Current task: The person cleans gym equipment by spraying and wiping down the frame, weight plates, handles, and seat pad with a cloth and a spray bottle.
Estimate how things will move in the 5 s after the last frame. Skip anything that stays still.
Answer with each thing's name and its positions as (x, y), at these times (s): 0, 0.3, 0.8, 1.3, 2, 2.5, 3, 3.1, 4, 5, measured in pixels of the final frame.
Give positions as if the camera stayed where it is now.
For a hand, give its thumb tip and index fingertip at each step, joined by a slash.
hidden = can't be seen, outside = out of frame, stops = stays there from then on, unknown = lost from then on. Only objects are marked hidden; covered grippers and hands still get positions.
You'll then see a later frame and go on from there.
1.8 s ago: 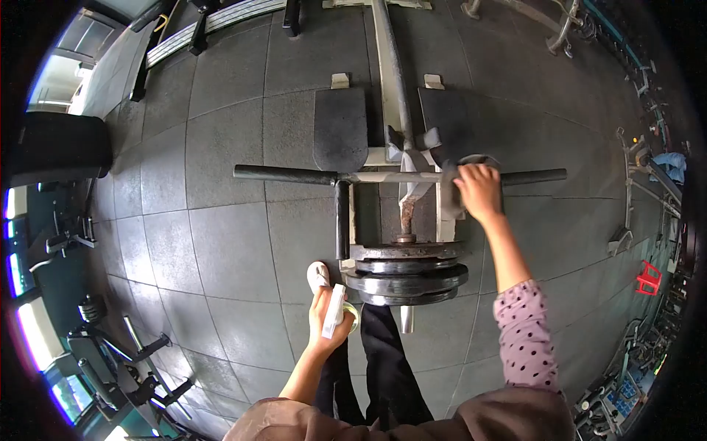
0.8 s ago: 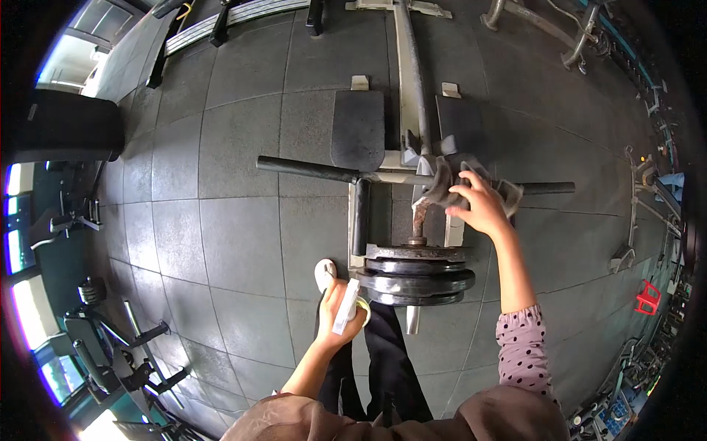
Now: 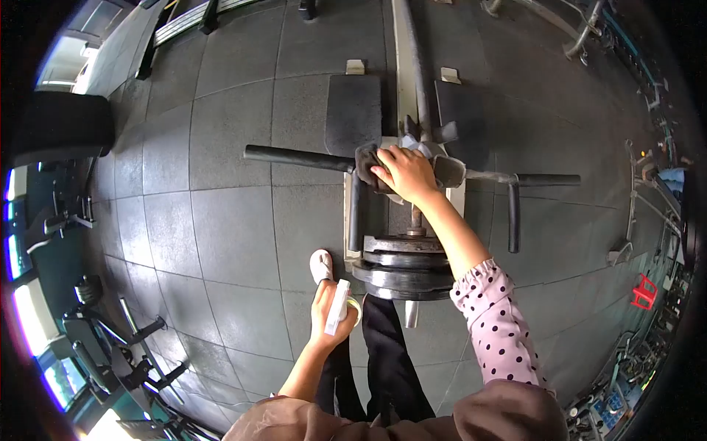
grey-brown cleaning cloth: (400, 166) (443, 164) (433, 155) (464, 168) (364, 151) (381, 154) (343, 145) (322, 144) (401, 235) (287, 162)
spray bottle with white nozzle: (341, 309) (342, 306) (341, 311) (346, 315) (344, 316) (234, 292) (192, 272) (198, 267) (262, 229) (212, 241)
left hand: (349, 308)/(348, 293) (349, 305)/(348, 290) (348, 310)/(347, 293) (353, 314)/(352, 299) (351, 314)/(349, 302) (242, 293)/(238, 278) (197, 272)/(195, 259) (204, 266)/(203, 253) (269, 231)/(267, 215) (219, 243)/(214, 226)
right hand: (375, 170)/(381, 154) (466, 179)/(457, 164) (399, 191)/(422, 150) (477, 191)/(469, 165) (349, 181)/(353, 155) (370, 160)/(386, 145) (334, 152)/(350, 138) (313, 152)/(325, 139) (408, 246)/(417, 229) (269, 137)/(291, 144)

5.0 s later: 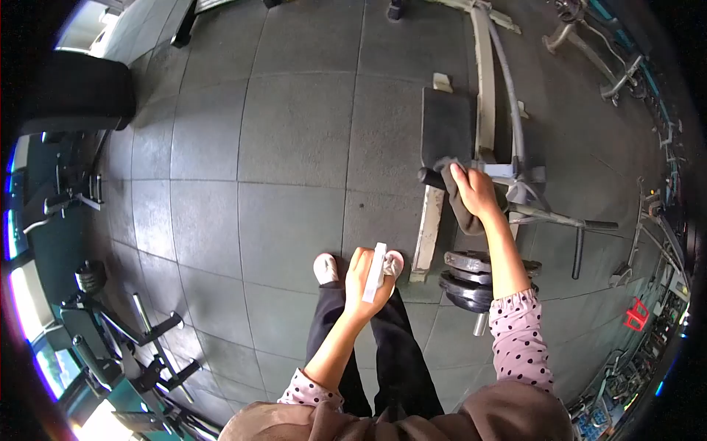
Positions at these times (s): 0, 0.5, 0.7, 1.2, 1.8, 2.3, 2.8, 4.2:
grey-brown cleaning cloth: (460, 194) (479, 203) (481, 201) (491, 194) (442, 251) (411, 284) (413, 285) (437, 195)
spray bottle with white nozzle: (376, 272) (331, 267) (338, 249) (363, 226) (396, 229) (397, 221) (394, 218) (396, 209)
left hand: (383, 274)/(385, 257) (335, 267)/(339, 255) (343, 250)/(345, 241) (362, 229)/(368, 218) (395, 229)/(403, 223) (395, 227)/(405, 221) (394, 222)/(399, 216) (398, 211)/(404, 205)
right hand: (451, 166)/(455, 174) (498, 179)/(499, 186) (499, 175)/(501, 188) (508, 178)/(513, 163) (465, 258)/(456, 240) (430, 283)/(420, 272) (428, 292)/(420, 282) (437, 179)/(449, 175)

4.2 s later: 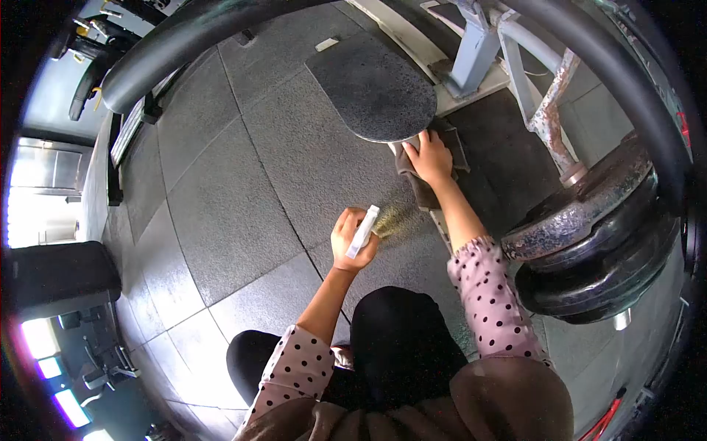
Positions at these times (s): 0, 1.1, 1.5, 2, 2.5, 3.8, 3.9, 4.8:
grey-brown cleaning cloth: (426, 168) (460, 226) (422, 158) (460, 227) (429, 171) (439, 192) (426, 176) (477, 256)
spray bottle with white nozzle: (363, 233) (352, 243) stops
left hand: (371, 233)/(368, 217) (359, 238)/(354, 227) stops
right hand: (406, 145)/(419, 128) (445, 241)/(444, 217) (397, 167)/(393, 145) (442, 247)/(442, 224) (411, 195)/(402, 174) (417, 186)/(423, 165) (406, 155)/(417, 137) (459, 244)/(468, 226)

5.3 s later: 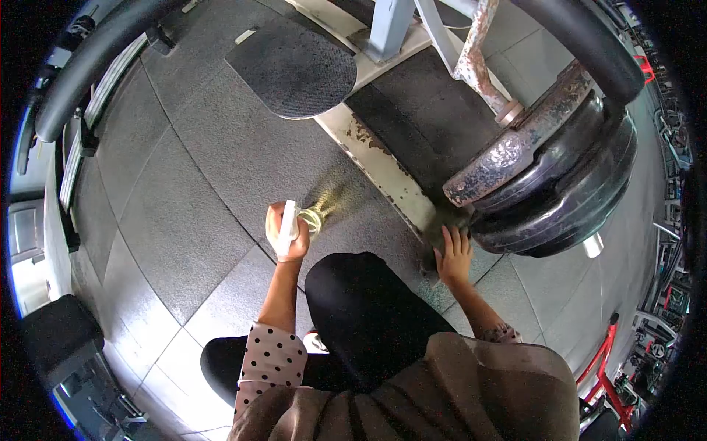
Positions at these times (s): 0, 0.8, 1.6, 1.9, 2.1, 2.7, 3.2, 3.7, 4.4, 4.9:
grey-brown cleaning cloth: (447, 234) (392, 176) (380, 158) (374, 156) (406, 207) (564, 321) (631, 312) (595, 214) (590, 223) (583, 237)
spray bottle with white nozzle: (295, 226) (296, 226) (297, 225) (297, 227) (298, 226) (360, 224) (491, 310) (533, 302) (540, 319) (536, 323)
left hand: (299, 220)/(291, 209) (301, 220)/(291, 206) (299, 219)/(292, 209) (300, 219)/(293, 210) (300, 222)/(293, 210) (372, 225)/(367, 212) (491, 315)/(504, 299) (530, 308)/(539, 298) (539, 323)/(554, 307) (535, 327)/(547, 313)
right hand: (436, 249)/(444, 226) (368, 178)/(367, 154) (354, 152)/(355, 130) (355, 153)/(362, 126) (396, 196)/(406, 171) (583, 348)/(581, 324) (639, 328)/(647, 305) (626, 224)/(614, 202) (570, 223)/(593, 206) (588, 220)/(571, 207)

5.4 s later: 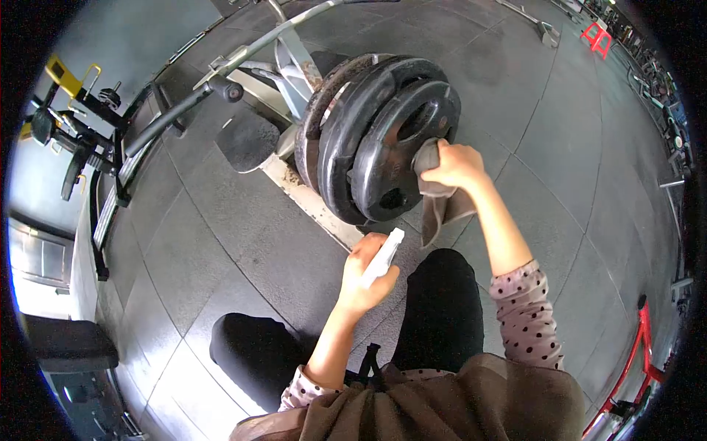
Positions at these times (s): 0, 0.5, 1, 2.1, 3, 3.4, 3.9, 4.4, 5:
grey-brown cleaning cloth: (440, 185) (459, 197) (465, 188) (463, 209) (467, 193) (473, 192) (482, 202) (400, 271) (315, 202)
spray bottle with white nozzle: (382, 259) (375, 276) (367, 267) (350, 273) (228, 239) (204, 223) (219, 211) (213, 210) (213, 217)
left hand: (388, 266)/(391, 244) (383, 285)/(385, 264) (377, 276)/(378, 256) (354, 283)/(354, 259) (219, 246)/(211, 231) (198, 226)/(193, 216) (213, 207)/(211, 199) (210, 208)/(206, 204) (216, 216)/(203, 204)
right hand: (429, 179)/(444, 152) (462, 166)/(451, 158) (454, 200)/(473, 170) (479, 185)/(482, 180) (467, 160)/(502, 162) (477, 162)/(509, 165) (495, 176)/(517, 173) (445, 240)/(434, 232) (338, 161)/(331, 160)

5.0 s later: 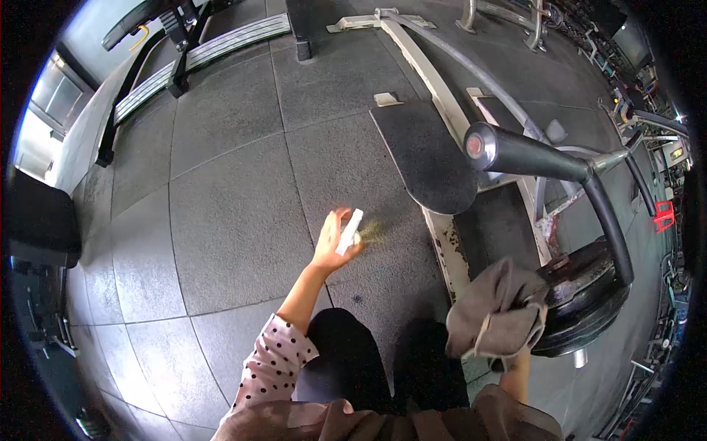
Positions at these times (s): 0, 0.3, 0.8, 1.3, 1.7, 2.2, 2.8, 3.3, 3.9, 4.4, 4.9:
grey-brown cleaning cloth: (499, 312) (523, 238) (424, 164) (411, 138) (422, 159) (402, 131) (425, 138) (423, 145) (423, 135) (452, 176) (400, 136)
left hand: (364, 243)/(349, 212) (314, 249)/(300, 227) (311, 248)/(297, 232) (311, 250)/(299, 233) (312, 251)/(299, 234) (310, 249)/(298, 232) (367, 247)/(357, 215) (358, 235)/(355, 226) stops
right hand: (553, 307)/(538, 289) (555, 247)/(545, 232) (398, 160)/(412, 137) (395, 142)/(399, 125) (403, 163)/(404, 141) (386, 140)/(387, 117) (417, 127)/(420, 110) (427, 137)/(429, 117) (417, 119)/(422, 104) (454, 177)/(457, 154) (379, 136)/(375, 116)

